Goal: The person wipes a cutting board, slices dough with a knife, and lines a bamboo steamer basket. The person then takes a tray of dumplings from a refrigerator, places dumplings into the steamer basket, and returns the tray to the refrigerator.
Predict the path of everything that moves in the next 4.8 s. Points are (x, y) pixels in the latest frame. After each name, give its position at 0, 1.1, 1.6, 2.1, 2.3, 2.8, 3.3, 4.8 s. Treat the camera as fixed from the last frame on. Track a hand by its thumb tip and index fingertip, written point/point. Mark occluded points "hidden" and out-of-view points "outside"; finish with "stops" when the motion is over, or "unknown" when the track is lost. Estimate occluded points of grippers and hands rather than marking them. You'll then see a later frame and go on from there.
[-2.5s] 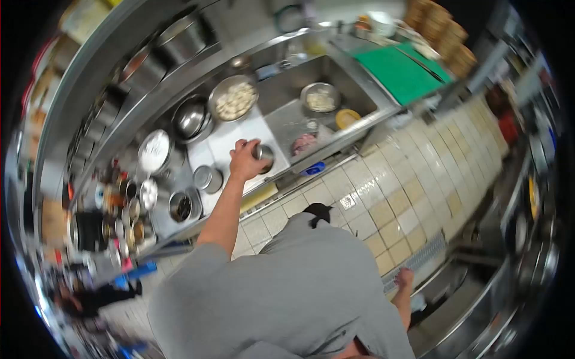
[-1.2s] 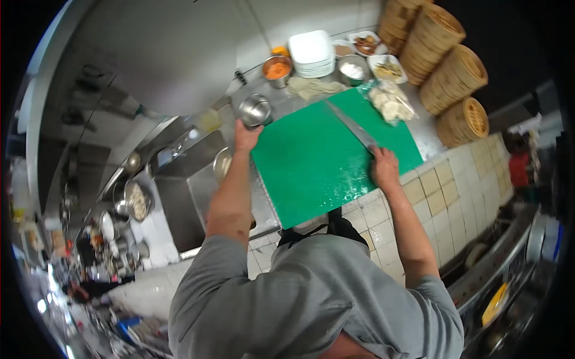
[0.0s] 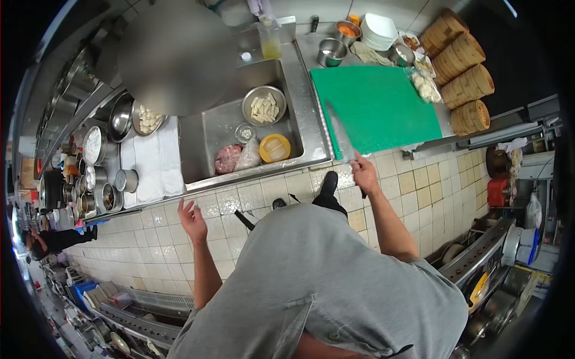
black-handled chef's knife: (344, 144) (451, 110) (413, 99) (311, 84) (281, 80) (209, 86) (177, 88) (393, 80)
left hand: (197, 205)/(184, 195) (243, 211)/(231, 202) (245, 155)/(237, 141) (221, 79)/(223, 83) (222, 61)/(226, 68) (223, 73)/(227, 76) (214, 103)/(225, 105) (254, 80)/(246, 72)
right hand: (351, 162)/(352, 150) (420, 137)/(421, 134) (382, 146)/(385, 137) (336, 157)/(341, 147) (333, 161)/(337, 151) (268, 132)/(269, 126) (224, 105)/(222, 99) (374, 160)/(381, 153)

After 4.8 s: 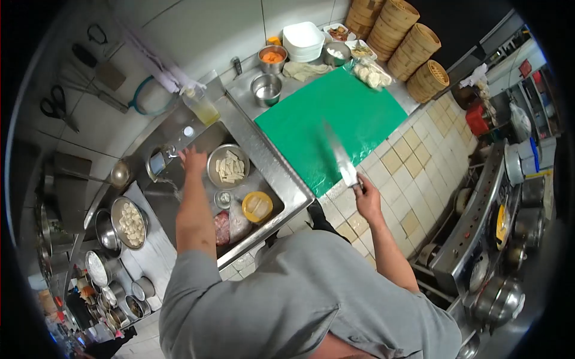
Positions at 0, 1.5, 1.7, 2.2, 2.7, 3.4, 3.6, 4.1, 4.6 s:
black-handled chef's knife: (342, 162) (438, 227) (439, 205) (450, 195) (456, 195) (449, 173) (447, 165) (438, 152) (434, 155)
beige wiping cloth: (305, 70) (355, 82) (363, 93) (355, 84) (385, 95) (311, 207) (313, 191) (388, 105) (308, 100)
left hand: (206, 154)/(195, 147) (361, 90)/(352, 81) (359, 95)/(357, 81) (360, 81)/(352, 69) (393, 99)/(392, 91) (319, 204)/(318, 195) (325, 189)/(319, 183) (400, 108)/(394, 97) (322, 100)/(321, 96)
right hand: (353, 186)/(356, 175) (433, 237)/(437, 236) (435, 217)/(437, 217) (448, 203)/(449, 203) (458, 203)/(458, 202) (453, 184)/(453, 181) (453, 177)/(452, 174) (445, 165)/(444, 162) (437, 166)/(437, 163)

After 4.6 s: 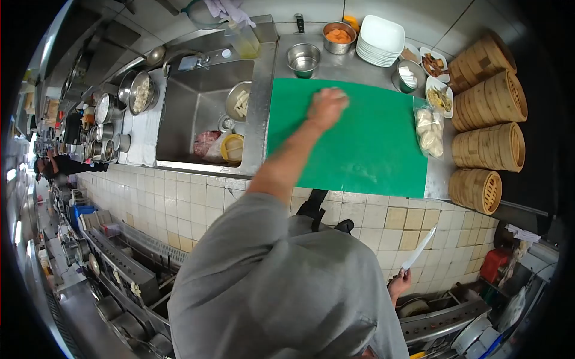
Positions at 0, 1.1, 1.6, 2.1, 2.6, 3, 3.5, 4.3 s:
black-handled chef's knife: (415, 254) (439, 193) (427, 134) (388, 136) (369, 123) (381, 122) (381, 122) hidden
beige wiping cloth: (335, 97) (388, 105) (336, 77) (350, 69) (350, 69) (350, 69) (350, 69) hidden
left hand: (343, 107)/(346, 102) (395, 110)/(395, 110) (331, 64)/(328, 65) (304, 163)/(303, 160) (277, 289)/(279, 289) (233, 269)/(234, 269) (207, 245)/(207, 242) (161, 262)/(162, 261)
right hand: (403, 267)/(407, 264) (431, 223)/(438, 215) (439, 178)/(440, 167) (412, 169)/(411, 153) (386, 157)/(385, 143) (272, 201)/(284, 203) (284, 201)/(287, 197) (149, 189)/(155, 185)

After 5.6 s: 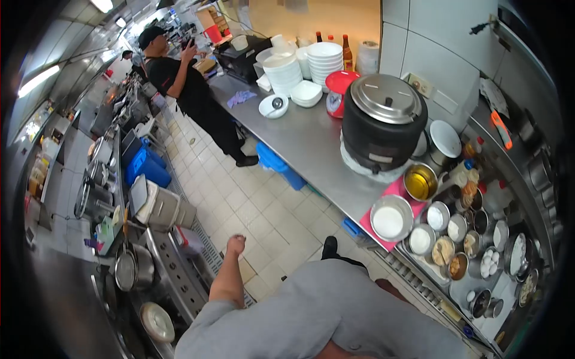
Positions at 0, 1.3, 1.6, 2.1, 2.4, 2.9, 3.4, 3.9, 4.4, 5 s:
white paper towel: hidden (267, 81) (266, 80) (267, 80) (265, 77) (279, 102) (326, 304) outside outside hidden
left hand: (244, 235)/(244, 236) (267, 75)/(265, 72) (265, 73)/(265, 72) (265, 74)/(266, 73) (259, 74)/(259, 73) (279, 99)/(284, 95) (318, 296)/(328, 298) (405, 345)/(411, 345) outside unknown
right hand: (370, 283)/(374, 284) (297, 195)/(295, 203) (296, 190)/(294, 196) (293, 192)/(292, 198) (292, 200)/(290, 204) (304, 235)/(304, 235) (334, 306)/(337, 310) outside outside unknown

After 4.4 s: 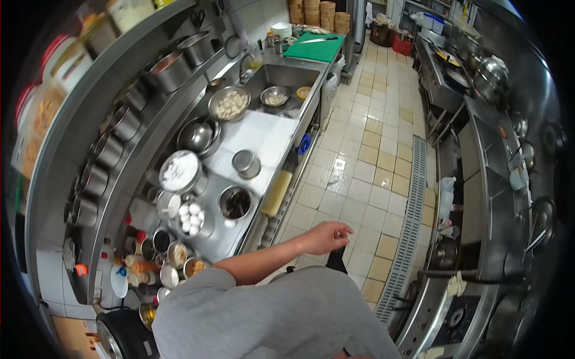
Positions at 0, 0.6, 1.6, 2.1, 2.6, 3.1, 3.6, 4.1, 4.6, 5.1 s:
stainless steel cup: (280, 46) (280, 46) (278, 47) (306, 45) (342, 42) (341, 40) (331, 36) (329, 38) (331, 31) (319, 30)
white paper towel: (388, 225) (405, 120) (337, 60) (307, 40) (346, 47) (317, 40) (316, 33) stops
left hand: (347, 239)/(351, 230) (331, 111)/(329, 110) (317, 52)/(309, 55) (325, 38)/(312, 34) (343, 42)/(333, 47) (342, 42)/(335, 41) (328, 36)/(325, 38) (325, 39)/(323, 40) (322, 29)/(324, 33) (315, 28)/(309, 33)
right hand: (357, 317)/(357, 321) (402, 120)/(402, 117) (281, 52)/(280, 51) (302, 38)/(303, 41) (345, 46)/(344, 48) (318, 39)/(313, 38) (314, 28)/(311, 32) (322, 33)/(318, 31) (331, 38)/(329, 39) (323, 37)/(320, 38)

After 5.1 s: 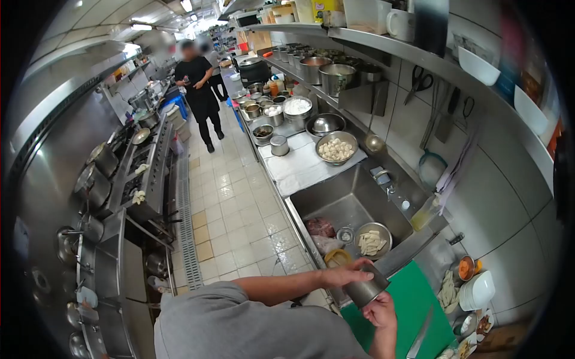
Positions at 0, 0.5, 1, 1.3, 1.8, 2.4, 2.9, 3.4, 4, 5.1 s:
stainless steel cup: (365, 285) (354, 261) (369, 257) (369, 238) (360, 265) (365, 259) (362, 252) (363, 253) (340, 250) (340, 260)
white paper towel: (371, 292) (364, 282) (377, 278) (411, 256) hidden hidden (377, 280) (413, 267) (349, 277) (375, 289)
left hand: (370, 274)/(375, 265) (359, 245)/(361, 240) (361, 267)/(371, 234) (358, 214)/(380, 226) (359, 243)/(366, 259) (358, 263)/(370, 235) (355, 242)/(368, 242) (352, 227)/(373, 239) (338, 236)/(342, 230) (339, 246)/(343, 243)
right hand: (363, 302)/(362, 292) (372, 282)/(373, 268) (375, 271)/(375, 266) (409, 272)/(410, 261) (358, 273)/(359, 269) (379, 259)/(367, 249) (383, 283)/(381, 272) (409, 281)/(408, 269) (354, 281)/(348, 275) (379, 293)/(379, 283)

